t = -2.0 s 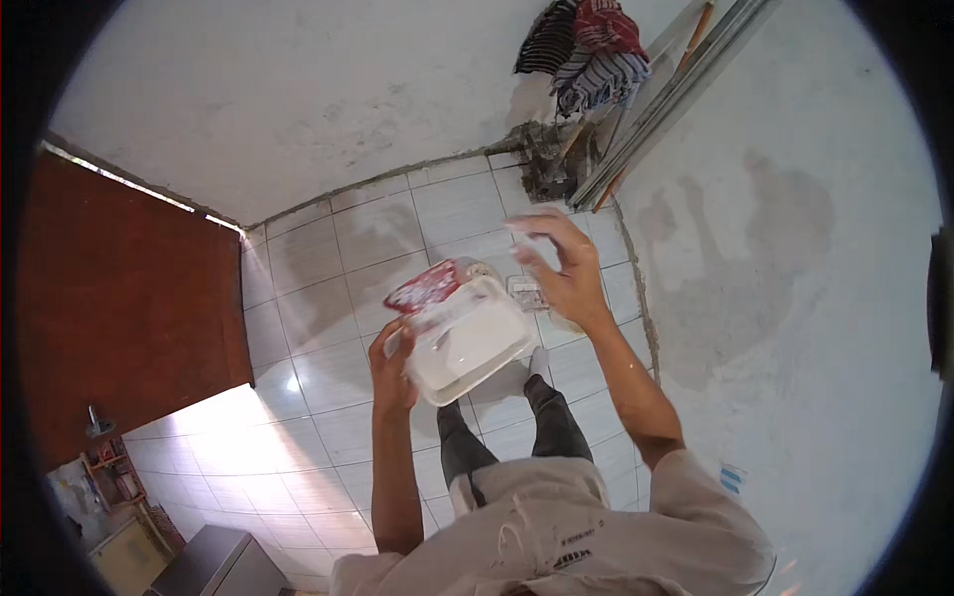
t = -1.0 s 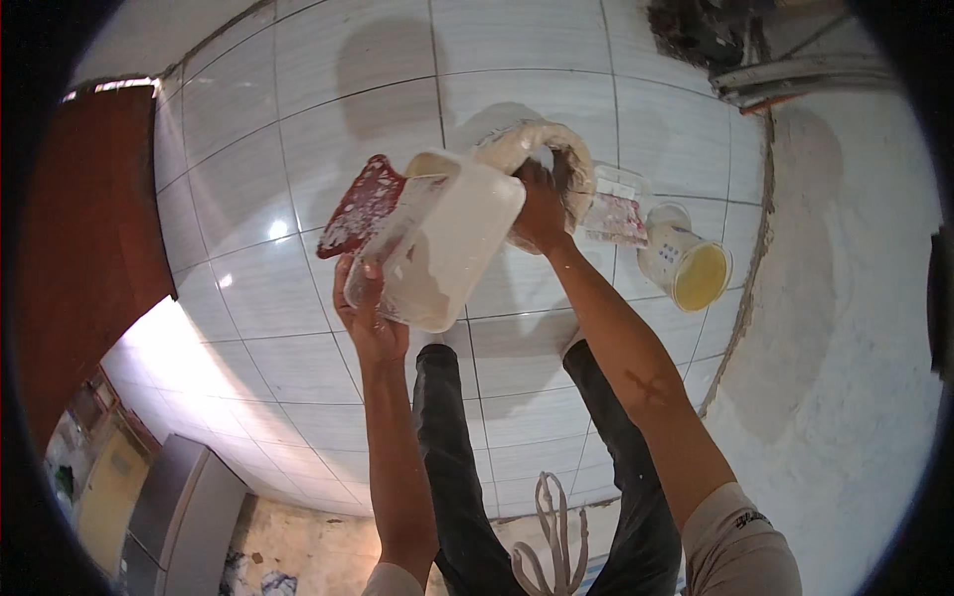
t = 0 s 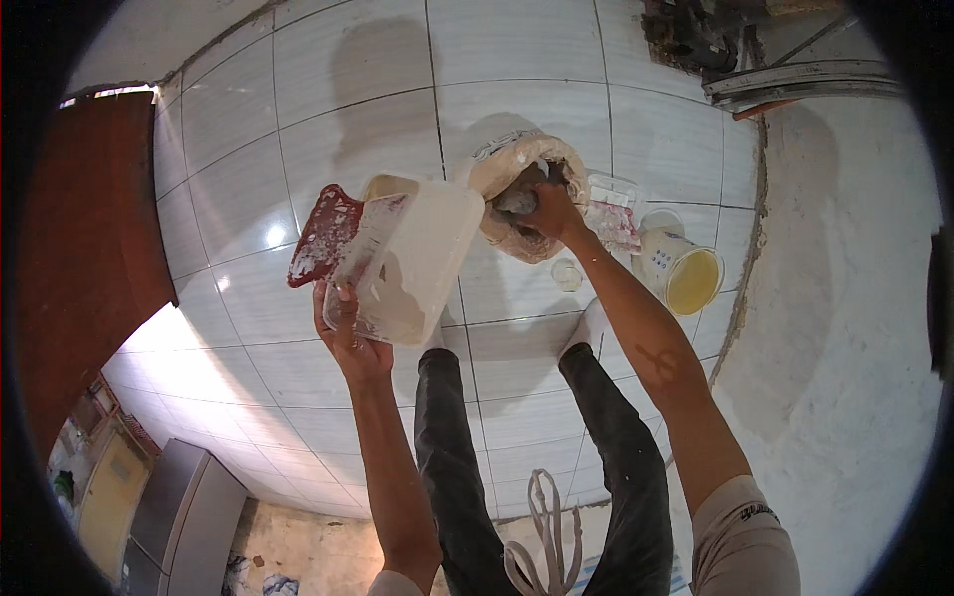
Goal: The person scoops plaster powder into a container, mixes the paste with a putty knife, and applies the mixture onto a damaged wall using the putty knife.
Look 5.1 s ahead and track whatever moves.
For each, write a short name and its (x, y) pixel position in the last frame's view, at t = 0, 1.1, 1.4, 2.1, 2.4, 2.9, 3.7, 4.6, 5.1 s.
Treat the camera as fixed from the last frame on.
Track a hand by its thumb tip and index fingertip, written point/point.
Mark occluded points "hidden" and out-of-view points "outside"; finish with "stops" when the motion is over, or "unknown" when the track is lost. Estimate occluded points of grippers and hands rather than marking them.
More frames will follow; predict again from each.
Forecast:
white rectangular plastic container: (405, 259) (454, 274) (443, 300) (416, 323) (400, 329) (374, 336) (342, 335) outside hidden
red plaster-stained putty knife: (335, 240) (392, 233) (388, 248) (358, 268) (346, 276) (321, 289) (274, 303) hidden hidden
small powder-coated scoop cup: (516, 200) (518, 350) (538, 367) (459, 429) (355, 446) (306, 459) hidden hidden hidden
left hand: (348, 290)/(334, 264) (382, 298)/(375, 276) (378, 314)/(371, 291) (354, 342)/(347, 316) (337, 346)/(332, 322) (318, 361)/(310, 336) (281, 360)/(271, 337) unknown
right hand: (516, 218)/(520, 187) (528, 344)/(560, 283) (551, 350)/(581, 295) (521, 385)/(535, 344) (479, 394)/(484, 366) (456, 390)/(487, 338) (469, 227)/(471, 219) unknown

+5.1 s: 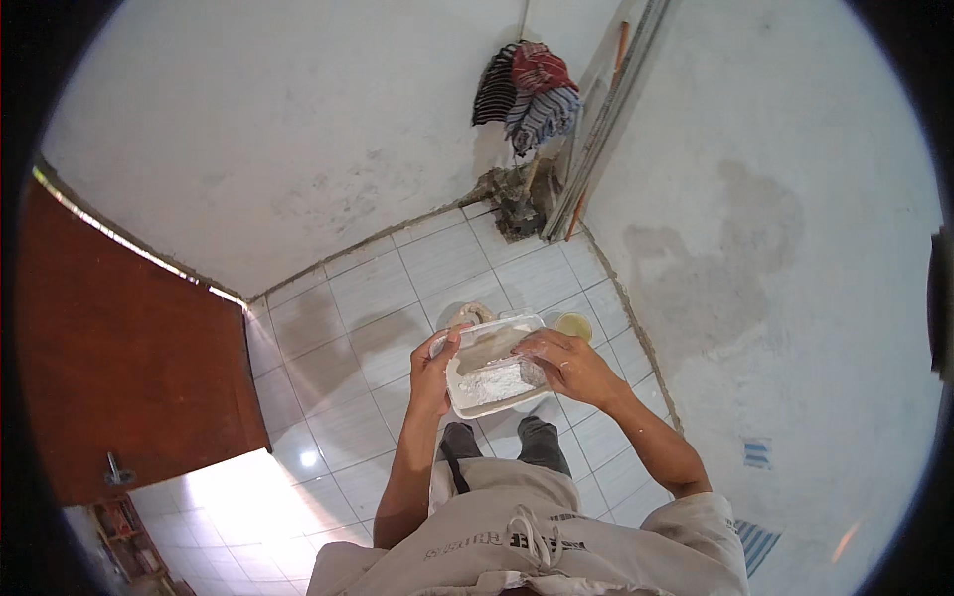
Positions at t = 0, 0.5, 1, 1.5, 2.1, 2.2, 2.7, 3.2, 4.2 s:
white rectangular plastic container: (496, 367) (555, 383) (595, 423) (629, 464) (654, 478) (654, 477) (654, 463) (649, 458) (634, 454)
red plaster-stained putty knife: (496, 362) (565, 380) (595, 436) (624, 492) (644, 496) (643, 494) (646, 473) (644, 461) (629, 472)
left hand: (457, 334)/(468, 329) (521, 335)/(534, 334) (574, 384)/(582, 376) (615, 424)/(624, 417) (650, 440)/(656, 435) (650, 435)/(657, 431) (650, 422)/(658, 417) (645, 415)/(655, 411) (636, 407)/(645, 404)
right hand: (538, 369)/(519, 353) (600, 395)/(593, 376) (629, 453)/(627, 439) (655, 503)/(651, 494) (655, 514)/(665, 505) (656, 515)/(663, 505) (657, 498)/(666, 485) (651, 483)/(665, 468) (645, 496)/(649, 485)

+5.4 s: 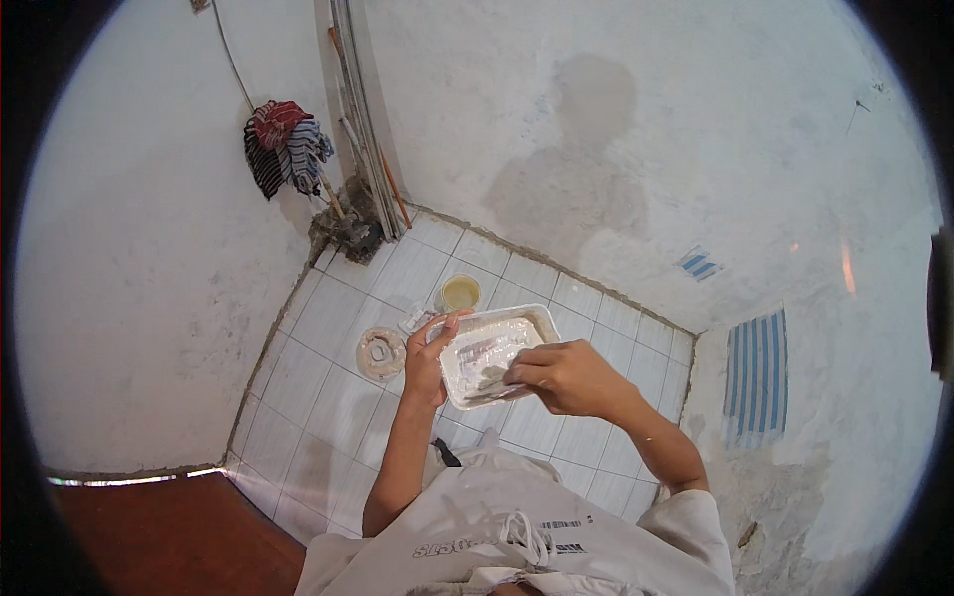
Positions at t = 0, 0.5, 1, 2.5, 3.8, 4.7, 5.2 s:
white rectangular plastic container: (499, 355) (503, 365) (499, 364) (503, 361) (505, 358) (494, 357) (475, 351)
red plaster-stained putty knife: (495, 384) (495, 352) (491, 382) (496, 394) (500, 350) (476, 361) (455, 371)
left hand: (455, 321)/(470, 316) (463, 322)/(476, 318) (458, 327)/(470, 322) (460, 322)/(473, 318) (468, 317)/(482, 314) (460, 314)/(473, 312) (437, 312)/(452, 310)
right hand: (530, 390)/(515, 379) (534, 363)/(527, 348) (532, 386)/(513, 375) (534, 394)/(520, 385) (536, 362)/(525, 344) (518, 373)/(503, 361) (495, 380)/(475, 367)

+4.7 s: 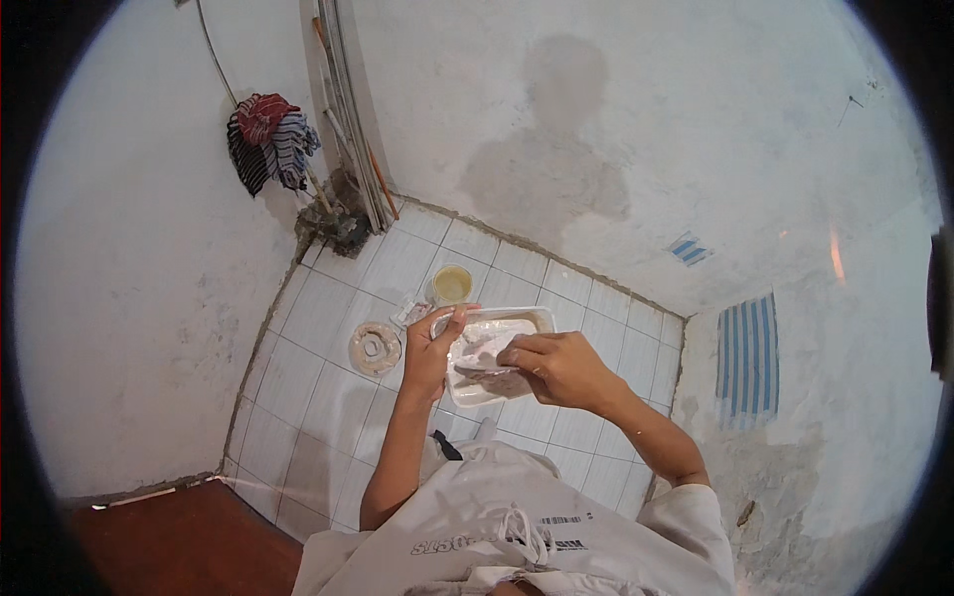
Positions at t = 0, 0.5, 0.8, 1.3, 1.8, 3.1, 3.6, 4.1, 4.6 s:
white rectangular plastic container: (499, 356) (480, 351) (474, 349) (471, 348) (466, 346) (504, 365) (557, 369) (622, 391) (664, 411)
red plaster-stained putty knife: (483, 362) (461, 372) (469, 339) (451, 351) (444, 377) (500, 373) (547, 378) (621, 404) (675, 402)
left hand: (464, 314)/(476, 311) (440, 313)/(454, 309) (434, 308)/(450, 307) (422, 302)/(447, 306) (417, 299)/(442, 306) (462, 308)/(483, 322) (526, 311)/(539, 324) (605, 336)/(609, 350) (660, 358)/(657, 372)
right hand: (526, 373)/(511, 362) (502, 380)/(482, 368) (504, 348)/(487, 331) (493, 366)/(473, 349) (487, 382)/(462, 370) (533, 392)/(521, 378) (573, 390)/(568, 376) (642, 412)/(640, 401) (687, 421)/(690, 409)

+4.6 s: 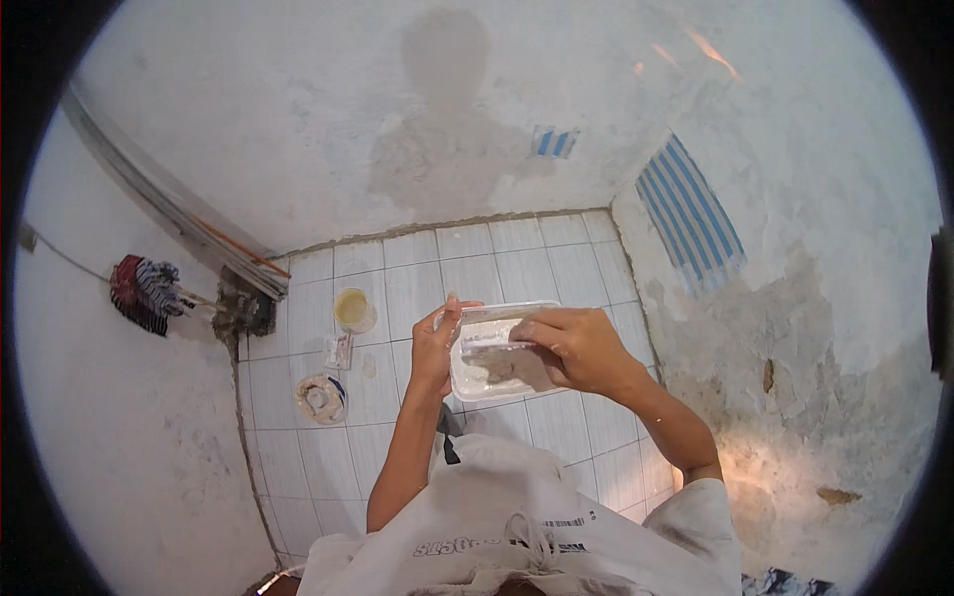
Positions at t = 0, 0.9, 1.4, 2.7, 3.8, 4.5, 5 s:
white rectangular plastic container: (505, 352) (608, 307) (658, 296) (734, 351) (741, 337) (733, 338) (732, 336)
red plaster-stained putty knife: (492, 343) (588, 315) (641, 303) (740, 341) (745, 328) (734, 331) (728, 321)
left hand: (453, 299)/(477, 310) (586, 247)/(594, 270) (647, 239)/(647, 262) (748, 303)/(738, 328) (756, 302)/(747, 325) (744, 298)/(737, 321) (743, 297)/(736, 318)
right hand: (531, 355)/(516, 342) (610, 333)/(604, 315) (653, 328)/(656, 299) (744, 367)/(747, 353) (750, 354)/(756, 340) (739, 353)/(744, 343) (734, 346)/(739, 330)

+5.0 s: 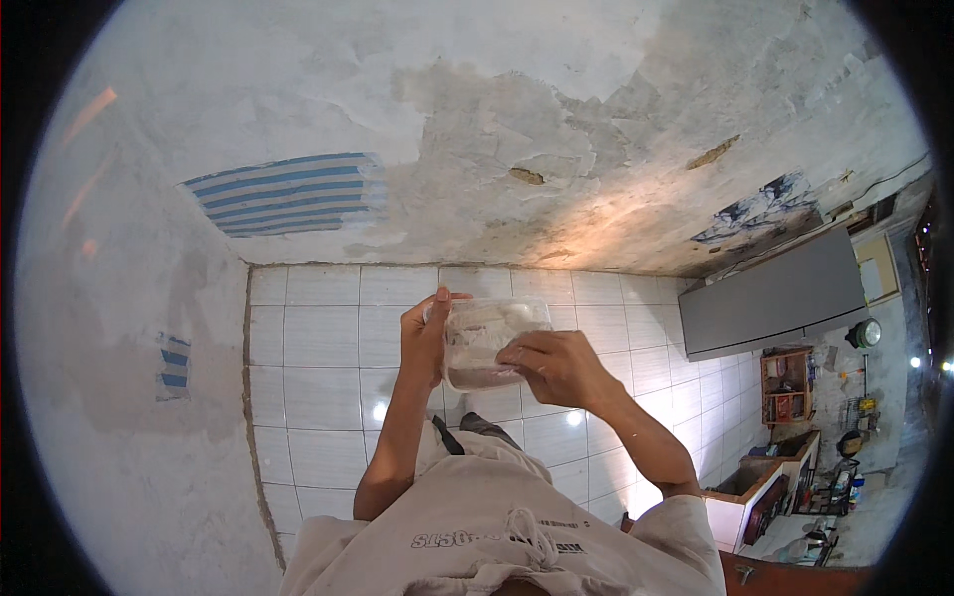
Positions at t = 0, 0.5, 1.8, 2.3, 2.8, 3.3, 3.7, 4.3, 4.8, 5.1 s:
red plaster-stained putty knife: (480, 364) (491, 341) (478, 367) (485, 356) (486, 351) (488, 355) (485, 338) (476, 362) (476, 353) (472, 354)
right hand: (519, 369)/(504, 359) (523, 349)/(516, 338) (511, 366)/(500, 358) (518, 360)/(504, 353) (525, 354)/(513, 347) (522, 360)/(515, 352) (524, 343)/(513, 334) (516, 362)/(504, 357) (516, 359)/(505, 354) (510, 353)/(499, 341)

